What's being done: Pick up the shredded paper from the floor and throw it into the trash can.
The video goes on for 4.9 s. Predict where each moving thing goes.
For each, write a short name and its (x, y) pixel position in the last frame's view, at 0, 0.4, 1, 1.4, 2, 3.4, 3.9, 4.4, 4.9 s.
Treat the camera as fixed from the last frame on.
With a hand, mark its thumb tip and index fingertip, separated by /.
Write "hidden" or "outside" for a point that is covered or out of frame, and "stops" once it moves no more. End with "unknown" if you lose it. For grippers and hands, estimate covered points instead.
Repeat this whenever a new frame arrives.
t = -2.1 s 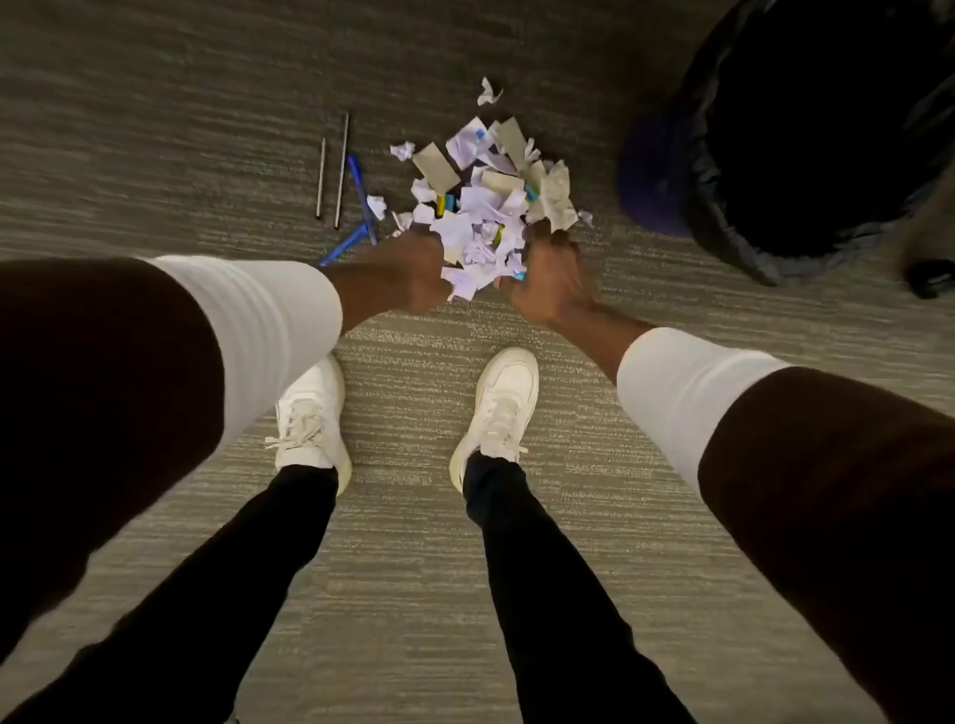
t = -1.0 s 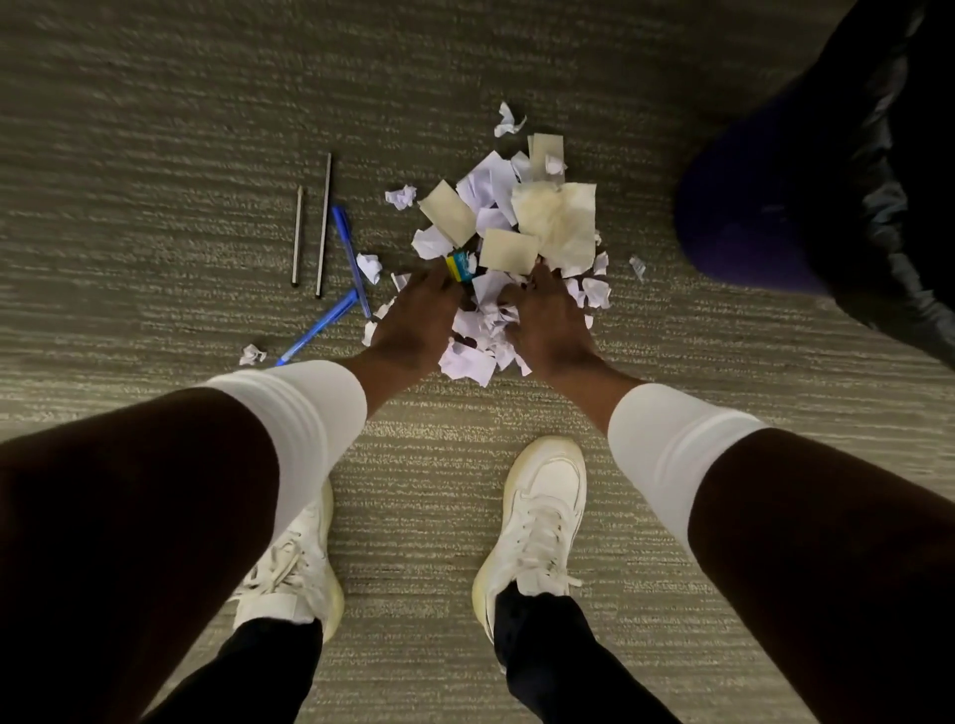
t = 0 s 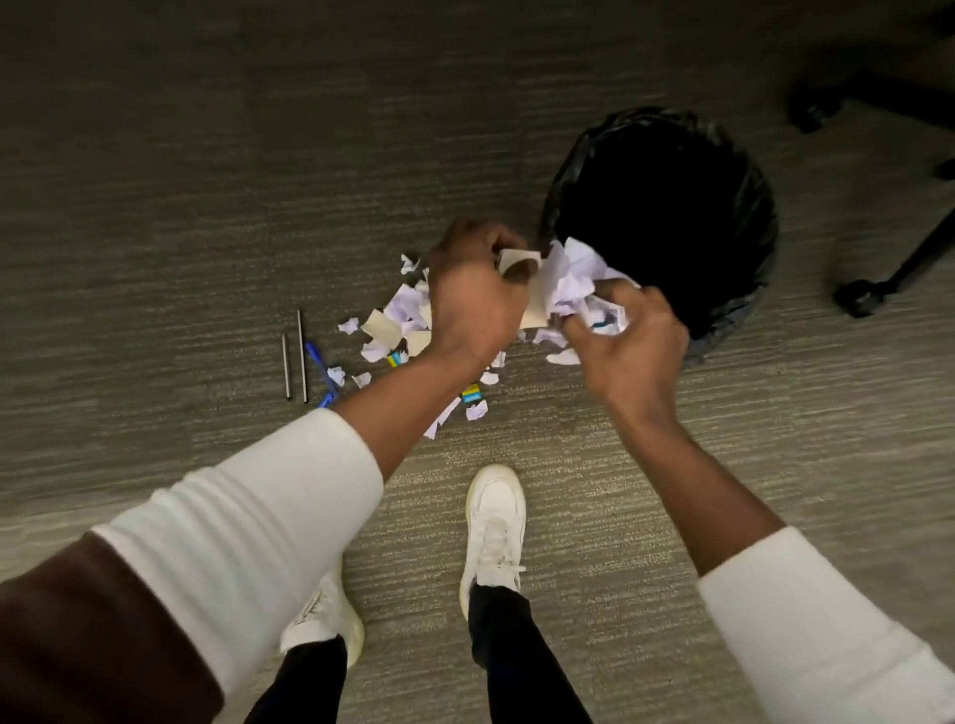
shredded paper pieces: (564, 291) (646, 251) (432, 342) (432, 342) (424, 329) (556, 293) (636, 256) (440, 368) (440, 368)
left hand: (523, 265)/(519, 254) (632, 211)/(622, 188) (448, 339)/(447, 335) (421, 407)/(384, 353) (407, 370)/(402, 332) (517, 304)/(506, 290) (649, 199)/(626, 264) (470, 364)/(448, 377) (425, 413)/(395, 350)
right hand: (566, 314)/(591, 285) (657, 247)/(674, 245) (530, 330)/(539, 305) (469, 395)/(481, 341) (420, 363)/(417, 312) (574, 316)/(589, 312) (685, 213)/(706, 240) (570, 332)/(565, 314) (445, 377)/(459, 330)

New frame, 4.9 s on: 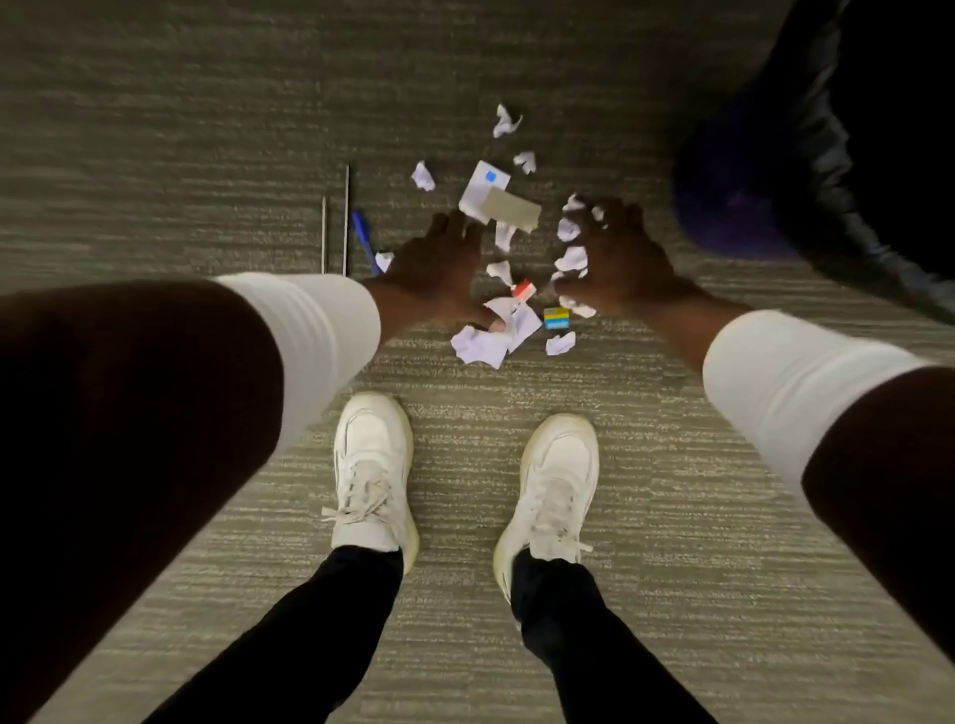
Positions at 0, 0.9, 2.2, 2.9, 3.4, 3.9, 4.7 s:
shredded paper pieces: (510, 291) (543, 302) (714, 216) outside (541, 207) (514, 213) (516, 239)
left hand: (503, 332)/(473, 237) (501, 323)/(522, 299) (726, 153)/(743, 142) outside (521, 189)/(499, 186) (520, 250)/(475, 176) (485, 230)/(491, 229)
right hand: (541, 285)/(566, 223) (561, 346)/(547, 296) (738, 247)/(762, 232) outside (618, 331)/(632, 292) (565, 293)/(606, 228) (586, 326)/(573, 305)

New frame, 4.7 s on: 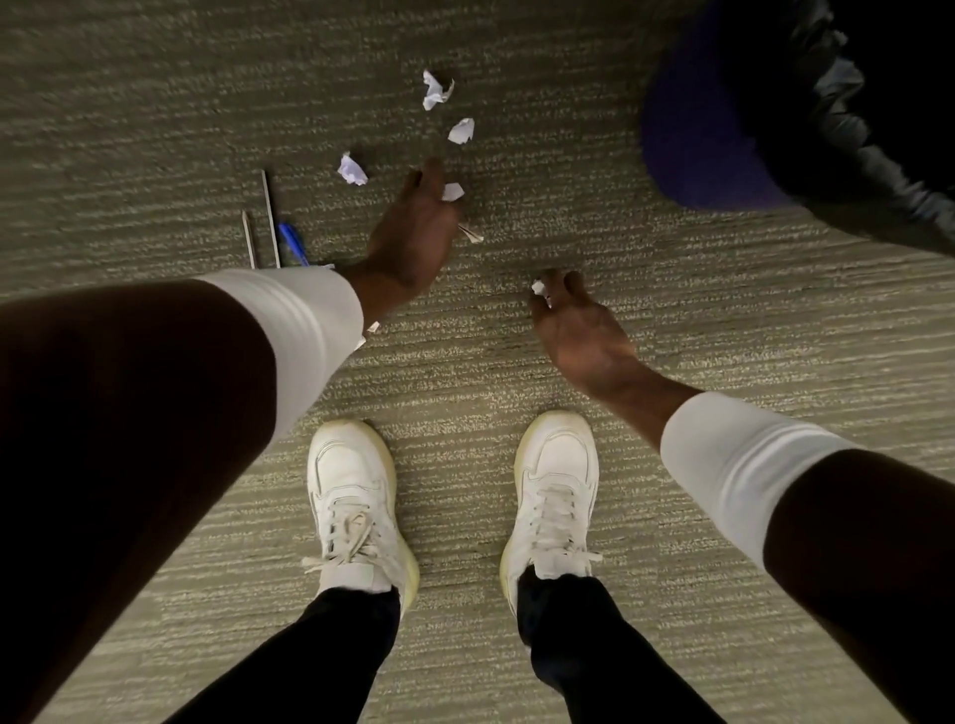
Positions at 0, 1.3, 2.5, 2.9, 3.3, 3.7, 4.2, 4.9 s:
shredded paper pieces: (470, 227) (596, 156) (311, 309) (344, 305) (361, 302) (359, 319) (381, 336) (510, 244)
left hand: (432, 222)/(440, 220) (559, 108)/(555, 109) (534, 211)/(551, 205) (379, 342)/(349, 258) (361, 360)/(371, 279) (352, 334)/(375, 303) (361, 359)/(373, 352) (495, 211)/(477, 211)
right hand: (562, 316)/(545, 292) (623, 249)/(636, 208) (691, 108)/(656, 83) (472, 224)/(469, 172) (460, 192)/(420, 95) (457, 151)/(430, 99) (496, 222)/(482, 211) (553, 271)/(555, 246)

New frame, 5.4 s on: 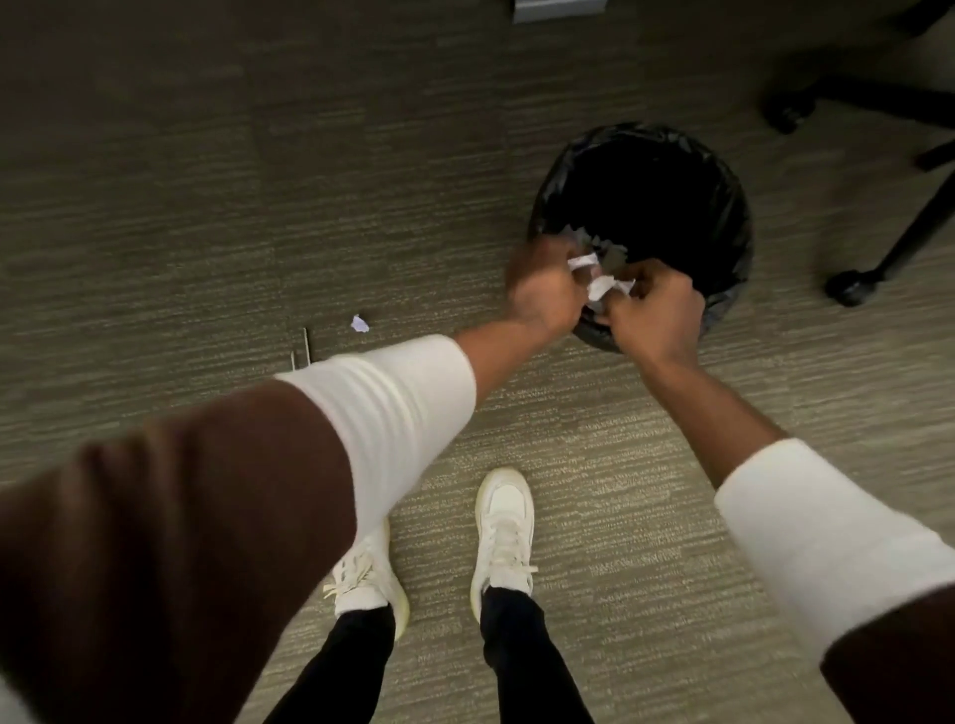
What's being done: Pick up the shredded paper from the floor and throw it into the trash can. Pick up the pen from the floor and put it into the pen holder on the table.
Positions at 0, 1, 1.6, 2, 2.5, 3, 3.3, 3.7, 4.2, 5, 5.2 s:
small crumpled paper scrap: (360, 324) (360, 324) (355, 320) (373, 353) (380, 380) (388, 414) (400, 429) (474, 401) (666, 321) hidden hidden
small crumpled paper scrap: (279, 465) (279, 465) (279, 465) (279, 465) (279, 465) (288, 461) (306, 459) (349, 411) (559, 317) hidden hidden
left hand: (588, 264)/(578, 267) (399, 424)/(381, 425) (369, 421)/(372, 424) (346, 426)/(346, 431) (280, 468)/(256, 467) (279, 471)/(280, 461) (303, 466)/(300, 456) (347, 422)/(353, 411) (559, 324)/(568, 319) (503, 385)/(497, 401) (402, 436)/(392, 449)
right hand: (610, 289)/(615, 277) (420, 375)/(413, 378) (367, 349)/(340, 326) (376, 347)/(367, 336) (378, 384)/(378, 373) (380, 419)/(384, 410) (390, 437)/(395, 428) (466, 409)/(467, 401) (653, 325)/(653, 317) (562, 376)/(557, 355) (485, 406)/(474, 395)

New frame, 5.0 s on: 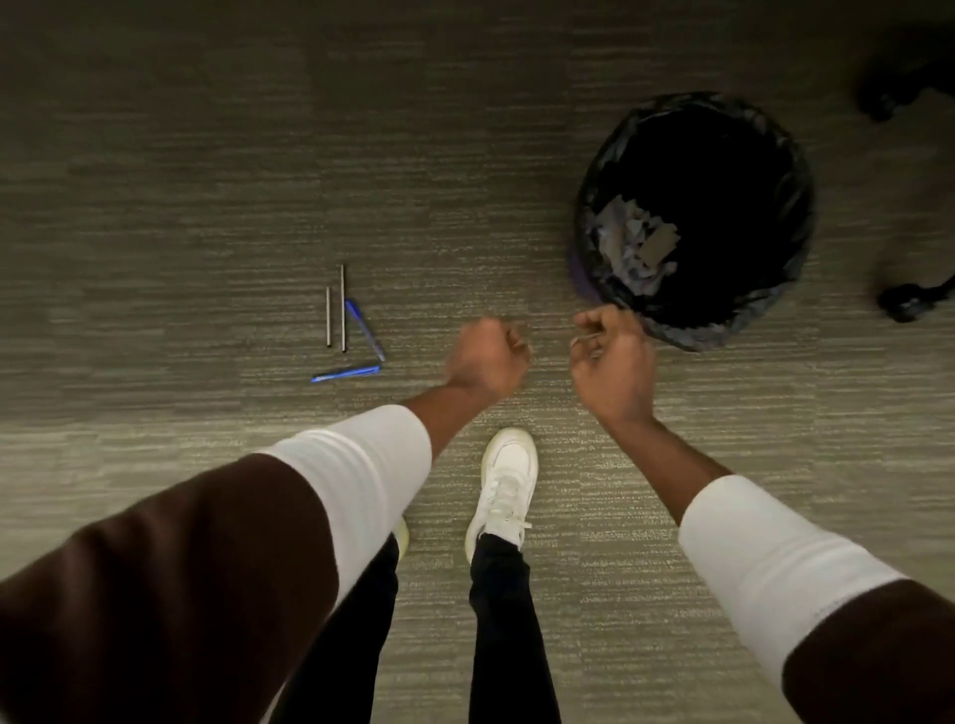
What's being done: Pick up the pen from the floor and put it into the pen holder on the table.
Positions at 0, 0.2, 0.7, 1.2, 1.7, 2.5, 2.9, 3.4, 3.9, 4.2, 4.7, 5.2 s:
pair of black pencils: (336, 312) (336, 312) (336, 312) (334, 312) (344, 304) (320, 315) (314, 321) (317, 314) (288, 336) (193, 277) hidden hidden
blue ballpoint pen: (346, 373) (346, 373) (346, 373) (337, 374) (363, 371) (353, 320) (380, 355) (378, 369) (376, 422) (369, 421) hidden hidden
blue ballpoint pen: (366, 330) (366, 330) (366, 330) (366, 330) (366, 330) (354, 320) (379, 353) (380, 366) (386, 412) (391, 400) hidden hidden
left hand: (525, 349)/(516, 363) (422, 383)/(412, 394) (320, 350)/(311, 352) (341, 322)/(315, 327) (350, 323)/(331, 320) (328, 332)/(309, 334) (320, 340)/(303, 339) (321, 342)/(292, 334) (270, 393)/(258, 359) (192, 365)/(151, 339) unknown
right hand: (584, 348)/(582, 327) (504, 367)/(495, 354) (377, 371)/(376, 359) (373, 374)/(366, 361) (374, 373)/(372, 365) (356, 335)/(362, 318) (376, 351)/(375, 330) (369, 341)/(392, 349) (381, 399)/(391, 357) (410, 394)/(397, 329) unknown

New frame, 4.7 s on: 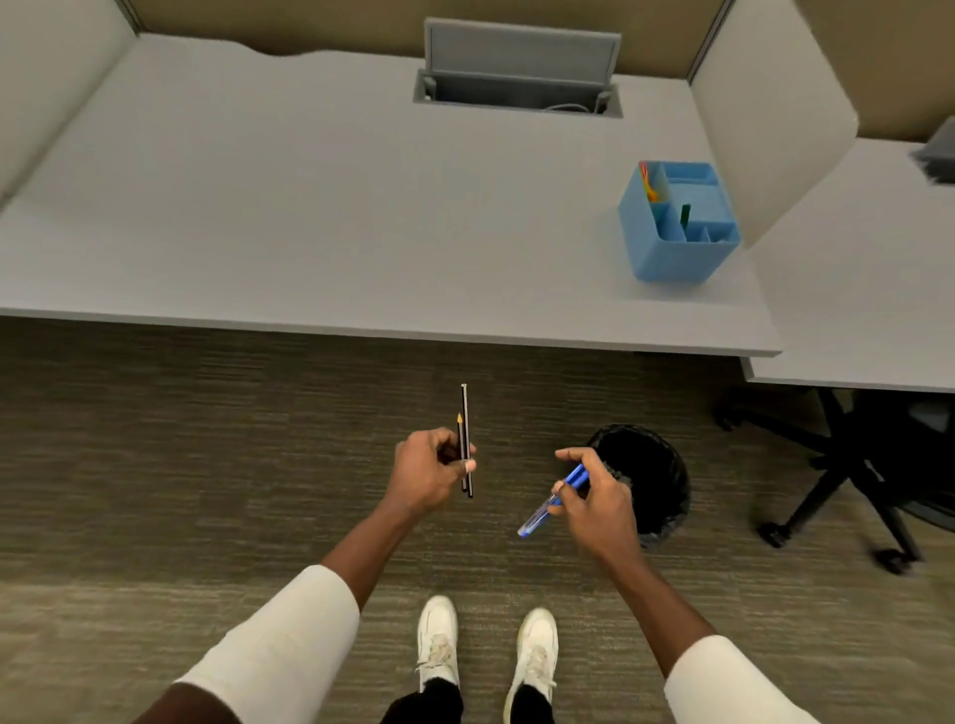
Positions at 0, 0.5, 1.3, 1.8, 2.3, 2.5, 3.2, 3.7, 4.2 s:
pair of black pencils: (466, 443) (462, 378) (587, 247) (609, 188) (633, 134) (659, 115) (676, 133) (667, 151) (671, 156)
blue ballpoint pen: (554, 500) (573, 427) (724, 265) (754, 195) (730, 191) (720, 212) (717, 219) stops
blue ballpoint pen: (554, 497) (574, 424) (722, 259) (753, 194) (729, 192) (720, 213) stops
left hand: (473, 467)/(472, 454) (469, 401)/(468, 387) (589, 267)/(583, 263) (606, 206)/(603, 206) (634, 150)/(626, 142) (660, 134)/(652, 126) (680, 146)/(665, 146) (671, 162)/(654, 158) (674, 161)/(652, 162)
right hand: (564, 484)/(561, 461) (574, 417)/(593, 389) (727, 264)/(736, 249) (756, 209)/(768, 193) (730, 217)/(733, 202) (716, 235)/(720, 220) (692, 244)/(725, 217) stops

